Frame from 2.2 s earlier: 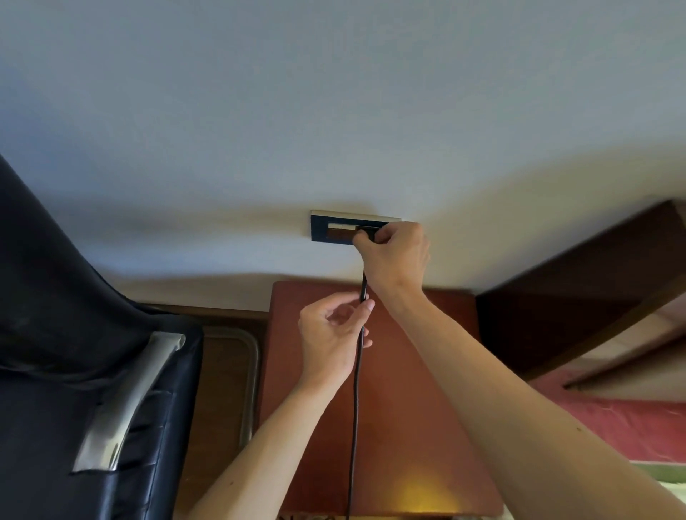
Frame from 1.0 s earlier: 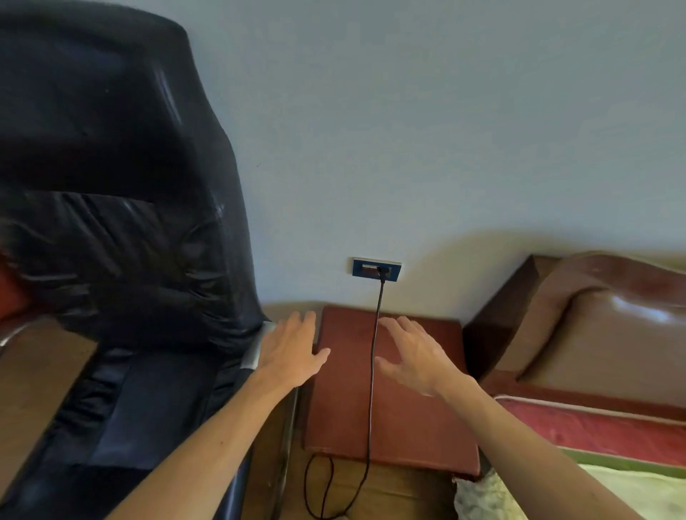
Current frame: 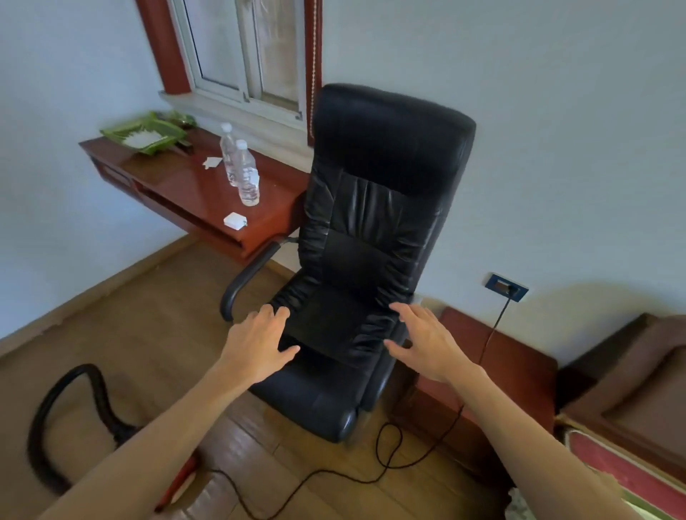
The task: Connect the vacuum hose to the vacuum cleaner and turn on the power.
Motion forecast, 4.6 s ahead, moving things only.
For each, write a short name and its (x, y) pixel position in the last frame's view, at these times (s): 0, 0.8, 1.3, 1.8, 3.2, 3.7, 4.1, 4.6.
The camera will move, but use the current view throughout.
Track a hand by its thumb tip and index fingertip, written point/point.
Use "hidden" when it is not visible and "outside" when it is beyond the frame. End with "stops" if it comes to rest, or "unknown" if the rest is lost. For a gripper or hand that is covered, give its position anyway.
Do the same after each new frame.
left hand: (303, 342)/(288, 313) outside/(31, 500) outside outside outside outside outside outside
right hand: (385, 338)/(391, 300) (222, 441)/(209, 387) outside outside outside outside outside/(9, 403) outside/(12, 469)

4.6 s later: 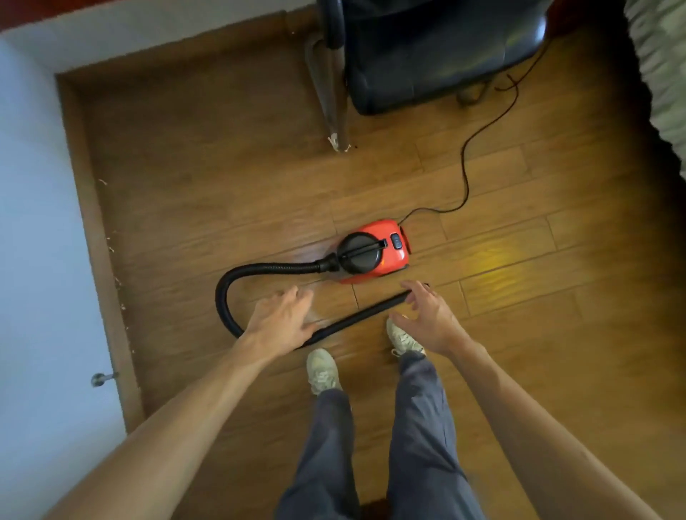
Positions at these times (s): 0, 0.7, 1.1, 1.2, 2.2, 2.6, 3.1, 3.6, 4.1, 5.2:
black vacuum hose with tube nozzle: (316, 337) (316, 337) (316, 337) (316, 337) (355, 339) (348, 313) (299, 294) (298, 289) (311, 292) (334, 278)
left hand: (318, 320)/(309, 291) (336, 330)/(331, 318) (335, 334)/(332, 322) (336, 334)/(335, 321) (345, 350)/(351, 339) (352, 328)/(351, 321) (322, 304)/(321, 298) (323, 285)/(323, 282) (340, 287)/(337, 285) (357, 270)/(347, 272)
right hand: (391, 315)/(400, 285) (366, 324)/(370, 328) (363, 318)/(370, 324) (359, 317)/(367, 323) (375, 322)/(382, 324) (354, 291)/(366, 284) (285, 284)/(282, 259) (283, 292)/(268, 277) (305, 299)/(292, 288) (385, 268)/(394, 241)

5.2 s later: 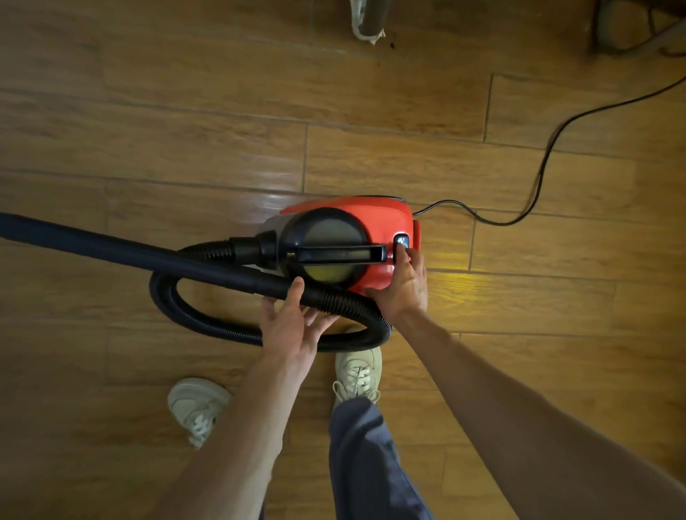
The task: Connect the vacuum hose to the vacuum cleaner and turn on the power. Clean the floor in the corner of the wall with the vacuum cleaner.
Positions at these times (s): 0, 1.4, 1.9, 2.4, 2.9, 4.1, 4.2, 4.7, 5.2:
black vacuum hose with tube nozzle: (257, 282) (205, 314) (82, 369) outside outside outside outside outside outside
left hand: (309, 284)/(289, 276) (256, 316)/(233, 318) (112, 371)/(116, 361) outside outside outside outside outside outside
right hand: (364, 290)/(398, 244) (158, 296)/(152, 253) (32, 345)/(35, 308) outside outside outside outside outside outside

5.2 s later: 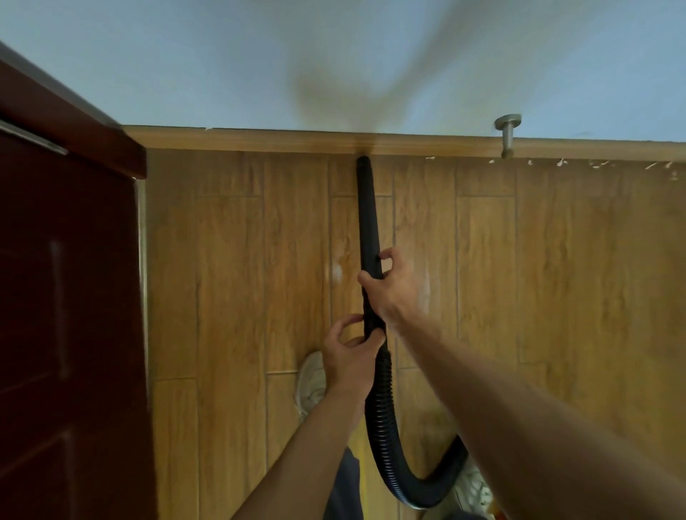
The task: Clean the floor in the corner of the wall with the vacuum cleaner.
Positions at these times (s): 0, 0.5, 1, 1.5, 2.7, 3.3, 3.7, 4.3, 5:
black vacuum hose with tube nozzle: (373, 316) (380, 309) (409, 311) (444, 306) (533, 285) (591, 279) (597, 265) (596, 249) (639, 246)
left hand: (385, 329)/(372, 318) (388, 325)/(377, 312) (420, 327)/(410, 313) (459, 321)/(445, 305) (552, 301)/(543, 284) (619, 296)/(612, 277) (639, 275)/(629, 260) (622, 260)/(609, 245) (667, 257)/(655, 242)
right hand: (362, 270)/(378, 256) (373, 264)/(391, 252) (405, 265)/(421, 256) (444, 259)/(457, 251) (536, 246)/(548, 246) (581, 241)/(593, 244) (583, 233)/(593, 239) (598, 217)/(610, 225) (639, 216)/(649, 223)

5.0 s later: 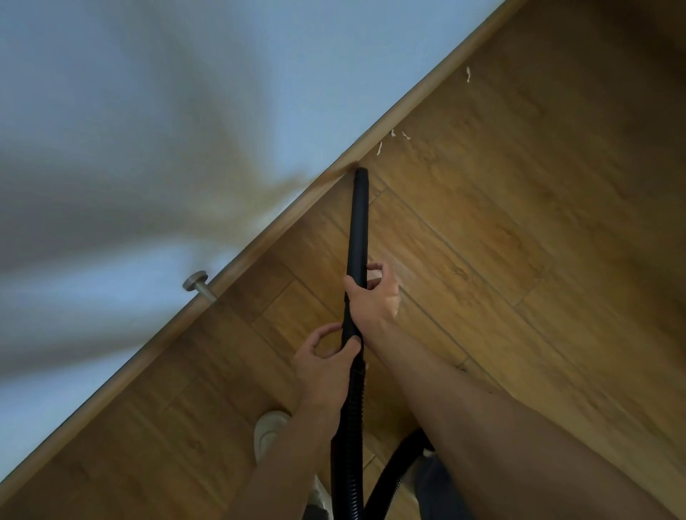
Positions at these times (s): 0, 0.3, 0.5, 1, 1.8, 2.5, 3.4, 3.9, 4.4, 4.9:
black vacuum hose with tube nozzle: (353, 322) (372, 291) (383, 288) (450, 251) (468, 181) (521, 162) (529, 122) (537, 125) (548, 133) (552, 138)
left hand: (363, 335)/(348, 324) (385, 302)/(372, 292) (397, 300)/(384, 288) (471, 261)/(453, 251) (487, 184)/(472, 181) (539, 165)/(525, 158) (542, 127)/(529, 124) (548, 133)/(539, 125) (555, 142)/(547, 134) (562, 146)/(554, 138)
right hand: (347, 275)/(364, 268) (368, 246)/(386, 241) (380, 243)/(398, 237) (444, 209)/(459, 207) (461, 143)/(477, 140) (525, 129)/(544, 128) (538, 89)/(552, 88) (548, 92)/(565, 90) (561, 103)/(578, 103) (566, 106)/(581, 106)

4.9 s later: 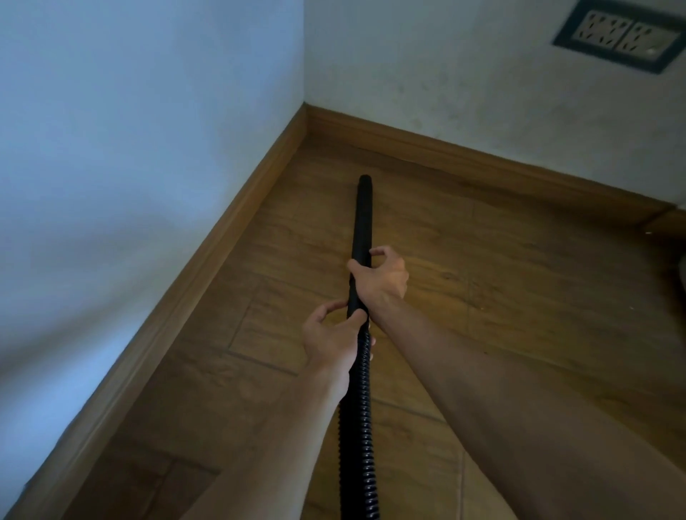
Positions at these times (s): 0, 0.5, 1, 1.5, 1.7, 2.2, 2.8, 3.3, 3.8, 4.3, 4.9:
black vacuum hose with tube nozzle: (357, 298) (316, 307) (281, 266) (270, 307) (238, 384) outside outside outside outside outside outside
left hand: (368, 310)/(356, 304) (329, 320)/(313, 313) (290, 276)/(286, 274) (279, 316)/(279, 317) (246, 397)/(240, 391) outside outside outside outside outside outside
right hand: (353, 258)/(369, 251) (302, 261)/(322, 256) (267, 228)/(288, 221) (253, 255)/(279, 242) (224, 313)/(254, 297) (155, 453)/(199, 423) (306, 459)/(334, 450) (223, 501)/(259, 475) outside outside outside

